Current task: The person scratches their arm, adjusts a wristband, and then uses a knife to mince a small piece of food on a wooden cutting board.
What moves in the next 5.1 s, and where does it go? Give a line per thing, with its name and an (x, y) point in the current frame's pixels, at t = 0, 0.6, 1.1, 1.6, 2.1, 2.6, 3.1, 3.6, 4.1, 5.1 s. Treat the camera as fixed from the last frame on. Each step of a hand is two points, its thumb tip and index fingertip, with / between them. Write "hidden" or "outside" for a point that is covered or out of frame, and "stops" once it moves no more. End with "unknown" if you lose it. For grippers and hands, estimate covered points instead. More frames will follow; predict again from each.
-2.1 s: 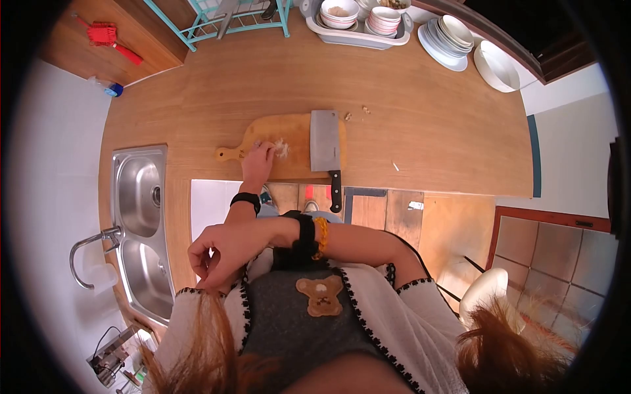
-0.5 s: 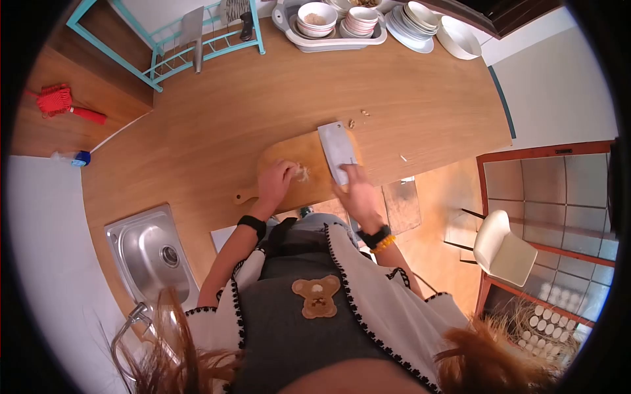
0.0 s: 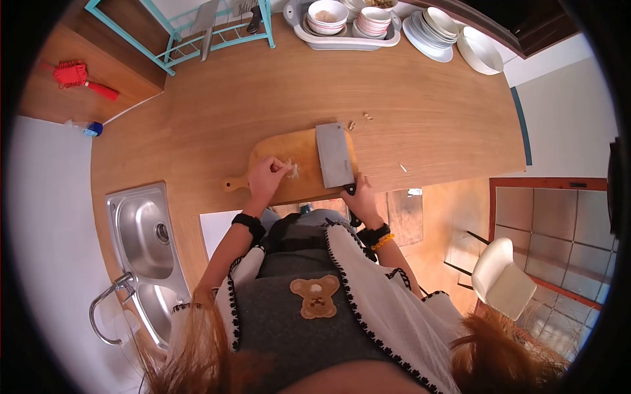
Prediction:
black-handled cleaver: (336, 163) (323, 175) (320, 173) (313, 185) (311, 185) (315, 181) (327, 178) (318, 177) (320, 176) (314, 183)
right hand: (344, 187)/(354, 177) (335, 202)/(340, 190) (336, 200)/(336, 182) (329, 201)/(328, 193) (330, 203)/(327, 192) (334, 205)/(331, 194) (342, 203)/(342, 197) (335, 200)/(336, 191) (335, 200)/(335, 191) (332, 205)/(331, 194)

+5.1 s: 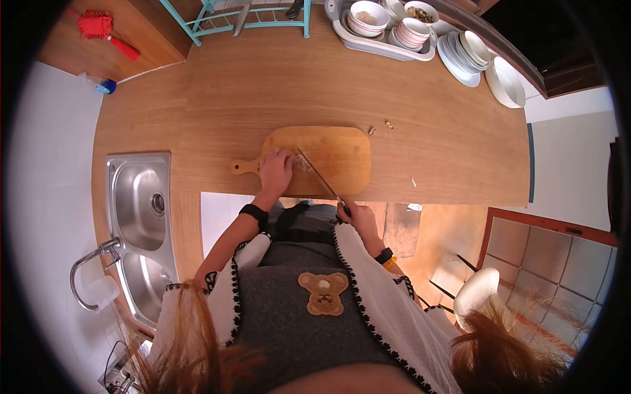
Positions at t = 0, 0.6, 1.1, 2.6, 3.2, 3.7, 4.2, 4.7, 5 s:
left hand: (293, 158)/(290, 158) (296, 155)/(291, 159) (305, 160)/(298, 157) (293, 162)/(289, 162) (303, 163)/(297, 161) (301, 158)/(296, 158) (300, 161)/(293, 165) (305, 161)/(299, 161) (305, 158)/(301, 160)

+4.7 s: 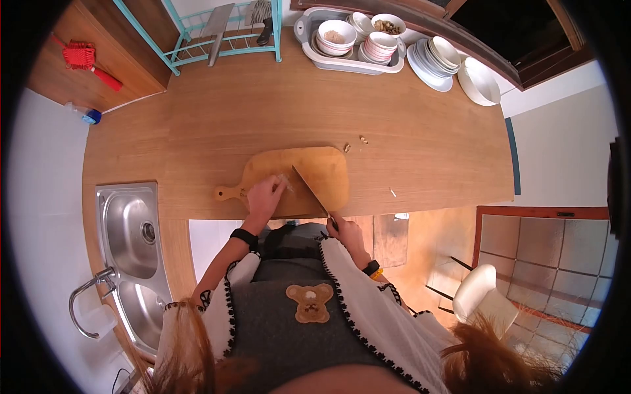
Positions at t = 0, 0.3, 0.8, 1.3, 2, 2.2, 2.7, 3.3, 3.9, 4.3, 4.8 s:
black-handled cleaver: (314, 196) (314, 196) (314, 195) (309, 197) (301, 200) (303, 200) (315, 197) (306, 198) (329, 191) (310, 191) (302, 190)
left hand: (284, 183)/(279, 184) (284, 180)/(280, 182) (284, 184)/(280, 184) (276, 182)/(272, 183) (274, 187)/(267, 188) (276, 185)/(269, 184) (285, 182)/(277, 178) (273, 179)/(269, 181) (276, 180)/(274, 182) (273, 181)/(268, 185) (272, 181)/(266, 186)
right hand: (329, 221)/(329, 213) (328, 222)/(329, 214) (328, 221)/(330, 216) (324, 220)/(327, 217) (320, 221)/(321, 216) (321, 222)/(322, 215) (329, 222)/(331, 214) (323, 221)/(325, 214) (339, 215)/(339, 219) (326, 213)/(329, 212) (324, 209)/(324, 203)

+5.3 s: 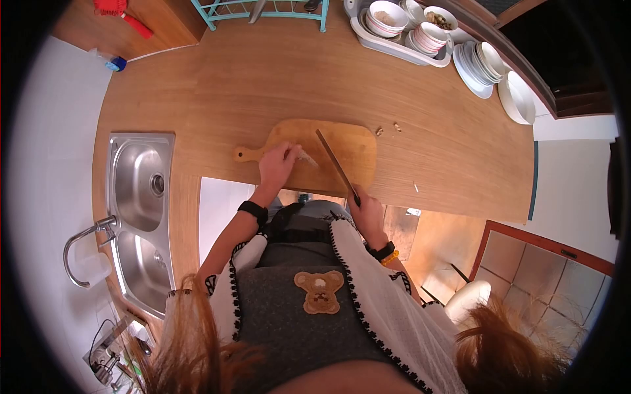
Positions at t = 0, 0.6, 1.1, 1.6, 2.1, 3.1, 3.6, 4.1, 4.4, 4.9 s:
black-handled cleaver: (337, 166) (337, 174) (304, 162) (311, 168) (333, 171) (315, 170) (326, 173) (354, 160) stops
left hand: (297, 150)/(293, 151) (289, 143)/(284, 145) (280, 143)/(276, 145) (270, 157)/(269, 157) (296, 143)/(290, 140) (299, 152)/(291, 155) (287, 145)/(283, 146) (263, 147)/(263, 140) (259, 155)/(256, 155) (270, 240)/(276, 232)
right hand: (351, 195)/(352, 186) (337, 206)/(343, 198) (293, 195)/(304, 185) (300, 196)/(308, 191) (323, 200)/(331, 197) (313, 202)/(319, 195) (318, 199)/(325, 196) (345, 174)/(355, 180) (358, 179)/(379, 183) (327, 228)/(317, 216)

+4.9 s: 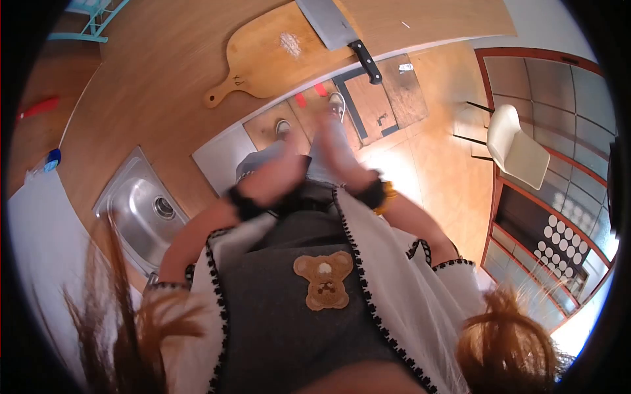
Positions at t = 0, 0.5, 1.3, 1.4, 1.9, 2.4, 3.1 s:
black-handled cleaver: (333, 27) (333, 27) (333, 27) (333, 27) (333, 27) (334, 30) (286, 30)
left hand: (307, 152)/(307, 142) (256, 130)/(259, 132) (262, 124)/(262, 129) (253, 132)/(257, 134) (232, 104)/(241, 117) (237, 48)/(232, 51) (235, 49)/(229, 52)
right hand: (358, 97)/(335, 100) (420, 127)/(396, 126) (424, 121)/(388, 111) (423, 120)/(387, 112) (351, 46)/(372, 30) (341, 51)/(361, 47) (303, 45)/(311, 49)

